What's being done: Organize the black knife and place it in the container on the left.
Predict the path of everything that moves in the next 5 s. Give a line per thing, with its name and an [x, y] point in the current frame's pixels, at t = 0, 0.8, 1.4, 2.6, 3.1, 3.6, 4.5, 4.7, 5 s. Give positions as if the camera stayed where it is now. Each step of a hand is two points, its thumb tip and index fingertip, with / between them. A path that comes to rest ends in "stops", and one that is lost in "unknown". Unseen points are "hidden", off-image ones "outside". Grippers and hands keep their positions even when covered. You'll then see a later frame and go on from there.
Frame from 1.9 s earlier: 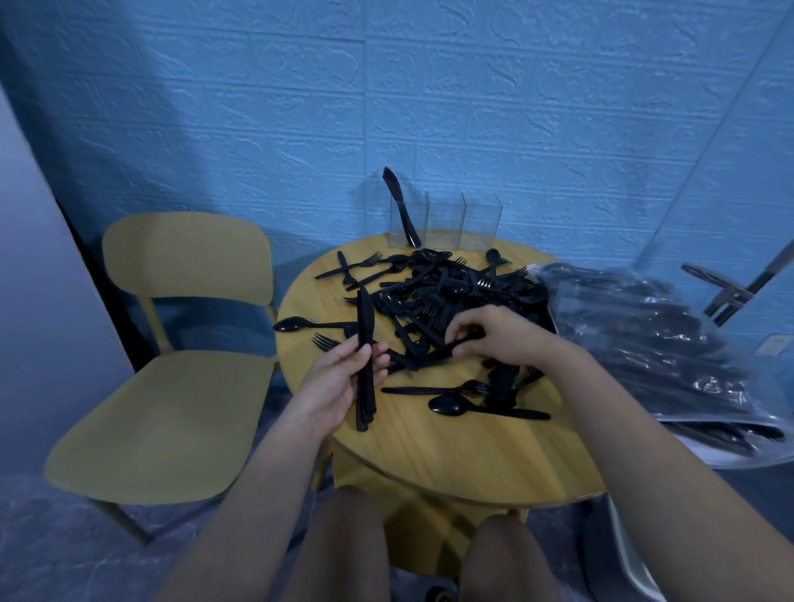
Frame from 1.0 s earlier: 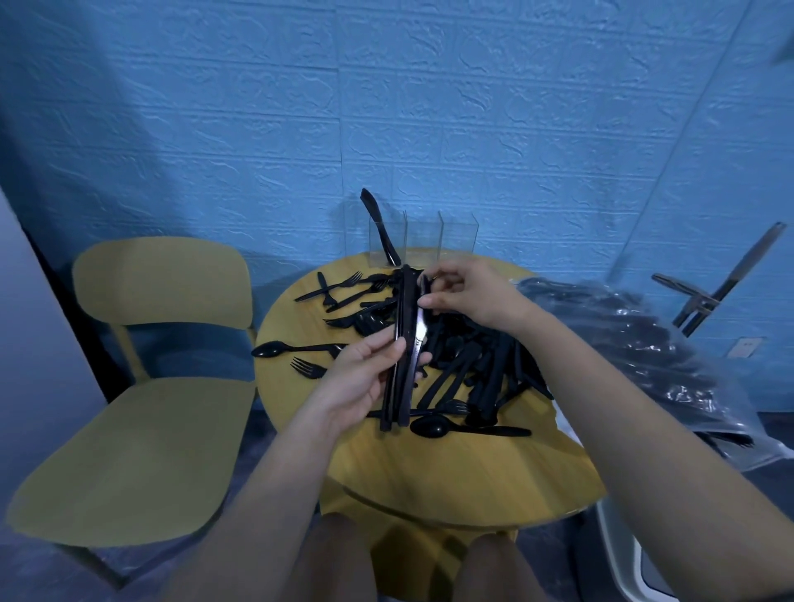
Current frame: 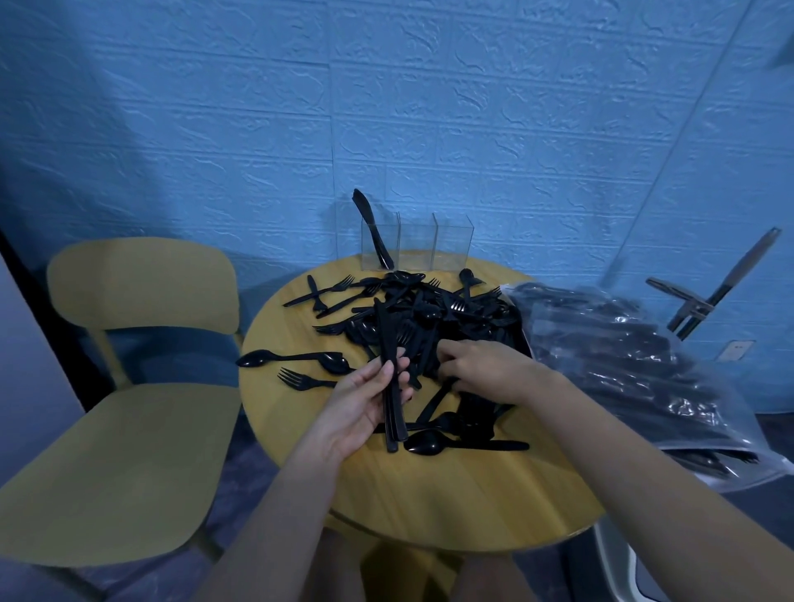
black plastic knife: [439, 392] [429, 373] [409, 382] hidden hidden hidden hidden hidden hidden
black plastic knife: hidden hidden hidden hidden [472, 359] [472, 350] [410, 385] hidden hidden
left hand: [396, 367]/[406, 352] [400, 371]/[410, 353] [408, 377]/[420, 358] stops
right hand: [448, 381]/[435, 369] [442, 352]/[431, 342] [407, 368]/[410, 324] [471, 357]/[483, 357] [480, 358]/[480, 353] [485, 337]/[484, 354] [458, 338]/[469, 342] [487, 354]/[520, 348] [482, 352]/[495, 354]

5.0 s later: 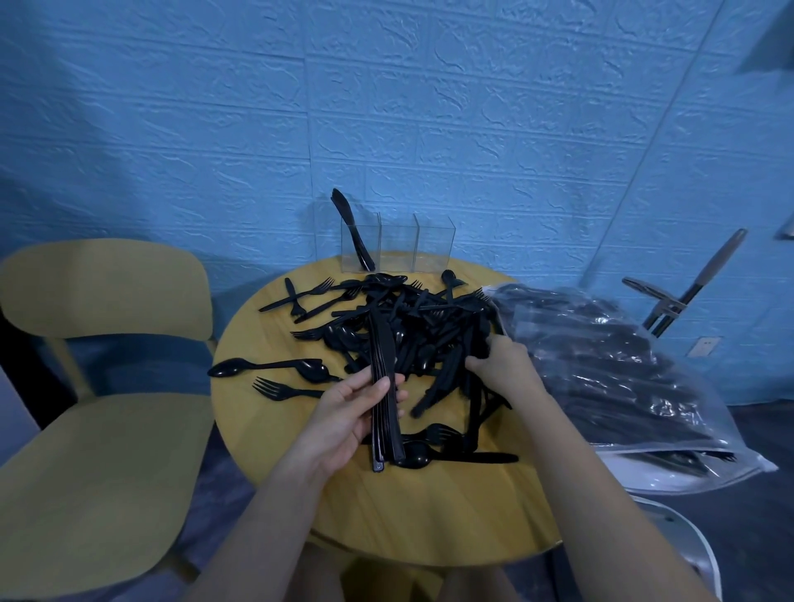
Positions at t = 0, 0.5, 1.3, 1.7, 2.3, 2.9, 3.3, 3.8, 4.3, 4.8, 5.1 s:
bunch of black plastic knives: [383, 389] [382, 387] [379, 384] [373, 376] [384, 375] [380, 381] [382, 383] [376, 380] [381, 379] [381, 379] [375, 376]
black plastic knife: [478, 366] [473, 354] [441, 335] [403, 338] [393, 373] hidden hidden hidden hidden hidden hidden
black plastic knife: hidden hidden hidden hidden hidden [467, 368] [473, 368] [388, 359] hidden hidden hidden
black plastic knife: hidden hidden hidden hidden hidden hidden hidden hidden hidden [465, 362] [412, 351]
left hand: [390, 383]/[399, 364] [387, 382]/[395, 363] [385, 378]/[391, 358] [380, 369]/[387, 351] [390, 372]/[398, 353] [387, 378]/[394, 358] [387, 380]/[393, 359] [383, 373]/[391, 356] [387, 378]/[393, 357] [385, 378]/[389, 357] [382, 371]/[386, 353]
right hand: [465, 356]/[479, 357] [473, 329]/[471, 349] [431, 305]/[414, 298] [392, 323]/[387, 316] [380, 330]/[390, 329] [458, 362]/[475, 356] [469, 346]/[468, 353] [394, 360]/[395, 365] [398, 362]/[402, 361] [469, 364]/[473, 365] [410, 346]/[408, 336]

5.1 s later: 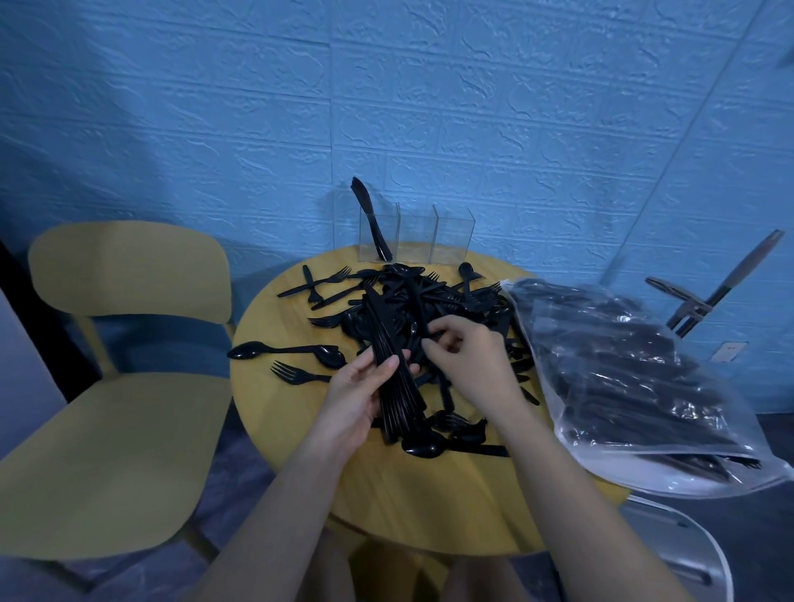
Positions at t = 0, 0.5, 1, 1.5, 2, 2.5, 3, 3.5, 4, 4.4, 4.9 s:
bunch of black plastic knives: [391, 365] [387, 363] [407, 273] [411, 166] [385, 203] [374, 217] stops
bunch of black plastic knives: hidden hidden hidden hidden hidden hidden hidden [464, 293] [404, 352] [399, 353] [396, 355]
black plastic knife: [429, 341] [392, 351] hidden hidden hidden hidden hidden hidden hidden hidden hidden
black plastic knife: hidden hidden hidden hidden hidden hidden hidden hidden [469, 353] [469, 348] [491, 301]
left hand: [399, 360]/[402, 342] [396, 359]/[400, 339] [411, 287]/[420, 274] [366, 209]/[371, 197] [357, 224]/[372, 215] [371, 230]/[381, 218] [411, 299]/[426, 289] [452, 321]/[456, 302] [409, 362]/[416, 344] [405, 365]/[408, 345] [400, 365]/[407, 344]
right hand: [427, 336]/[425, 326] [399, 344]/[394, 327] [391, 247]/[401, 252] [410, 142]/[419, 145] [373, 185]/[385, 186] [404, 219]/[411, 211] [459, 340]/[479, 338] [455, 283]/[466, 285] [511, 355]/[495, 334] [508, 329]/[501, 328] [542, 270]/[546, 265]

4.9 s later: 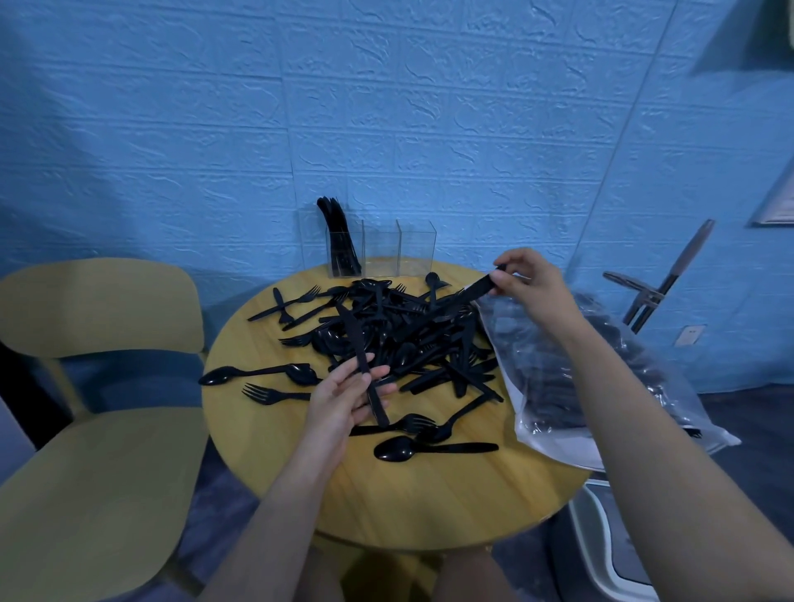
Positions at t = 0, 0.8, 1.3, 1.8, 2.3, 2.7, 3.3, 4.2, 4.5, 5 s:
bunch of black plastic knives: [363, 366] [384, 368] [385, 367] [379, 364] [377, 362] [374, 363] stops
black plastic knife: [448, 307] [387, 370] hidden hidden hidden hidden hidden hidden hidden hidden
black plastic knife: hidden hidden [462, 345] [451, 306] [385, 359] hidden hidden hidden hidden hidden
black plastic knife: hidden hidden hidden hidden hidden hidden [436, 377] [398, 345] [381, 359] hidden
left hand: [367, 376]/[373, 355] [386, 381]/[394, 359] [387, 382]/[394, 359] [382, 378]/[388, 356] [376, 372]/[389, 355] stops
right hand: [492, 274]/[495, 269] [413, 314]/[411, 300] [457, 346]/[474, 345] [449, 287]/[450, 298] [383, 336]/[387, 335] [426, 326]/[433, 330] [428, 352]/[449, 355] [390, 325]/[402, 337] [367, 336]/[392, 349] [423, 357]/[459, 360]

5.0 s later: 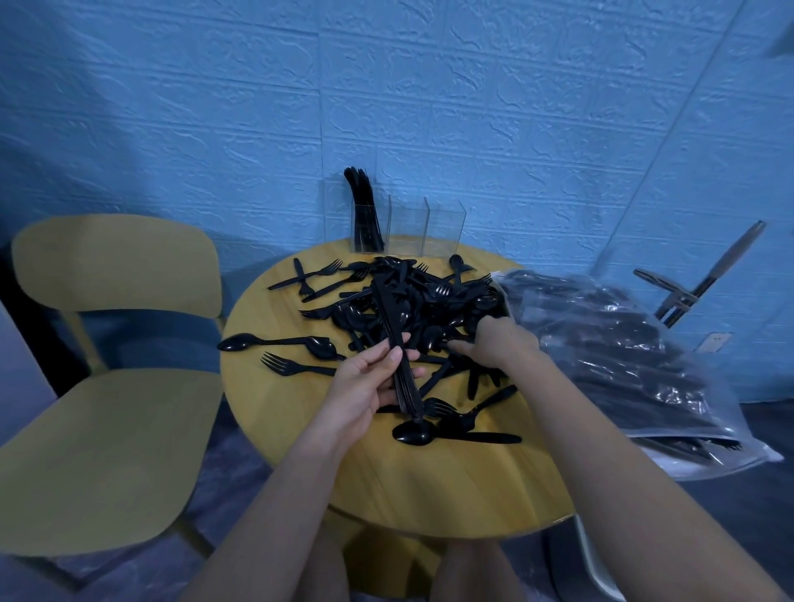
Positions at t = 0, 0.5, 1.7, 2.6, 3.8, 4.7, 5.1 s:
black plastic knife: hidden [466, 344] [408, 358] hidden hidden hidden hidden
black plastic knife: hidden hidden [490, 353] [491, 295] [395, 351] hidden hidden
right hand: [446, 340]/[483, 347] [461, 305]/[474, 311] [484, 336]/[487, 340] [496, 295]/[490, 284] [407, 360]/[389, 335] [480, 361]/[478, 358] [474, 346]/[474, 341]

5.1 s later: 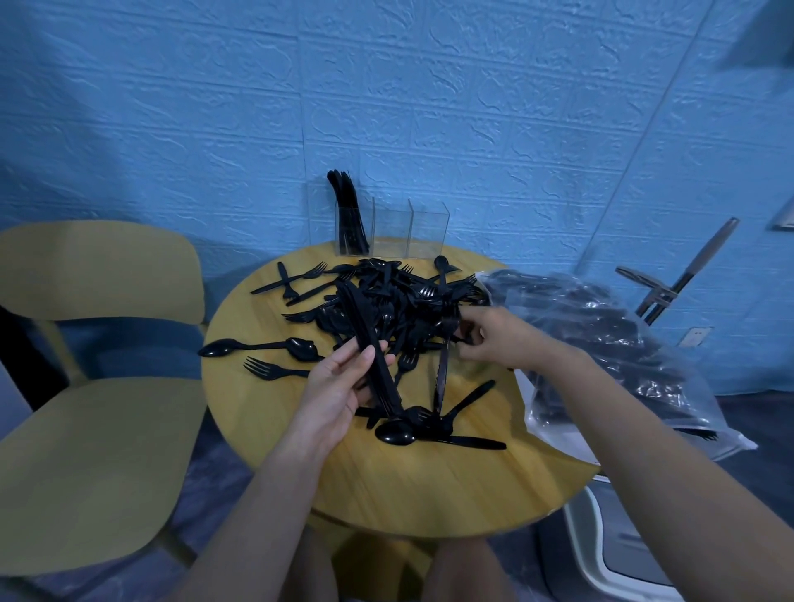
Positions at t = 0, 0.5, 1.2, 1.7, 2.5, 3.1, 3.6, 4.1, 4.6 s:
bunch of black plastic knives: [371, 349] [370, 349] [374, 349] [378, 335] [381, 216] [370, 174] [359, 209] stops
black plastic knife: [459, 333] [478, 278] [413, 318] [387, 324] hidden hidden hidden hidden hidden
left hand: [372, 351]/[377, 333] [374, 353]/[379, 336] [378, 350]/[384, 334] [379, 337]/[388, 319] [380, 234]/[389, 227] [337, 222]/[349, 199] [331, 221]/[344, 199] [343, 274]/[357, 273] [354, 283]/[362, 276]
right hand: [457, 346]/[457, 341] [473, 288]/[467, 283] [416, 303]/[401, 291] [399, 334]/[373, 325] [377, 193]/[382, 196] [363, 157]/[373, 158] [367, 185]/[376, 170] [432, 274]/[430, 275] [435, 277]/[434, 276]

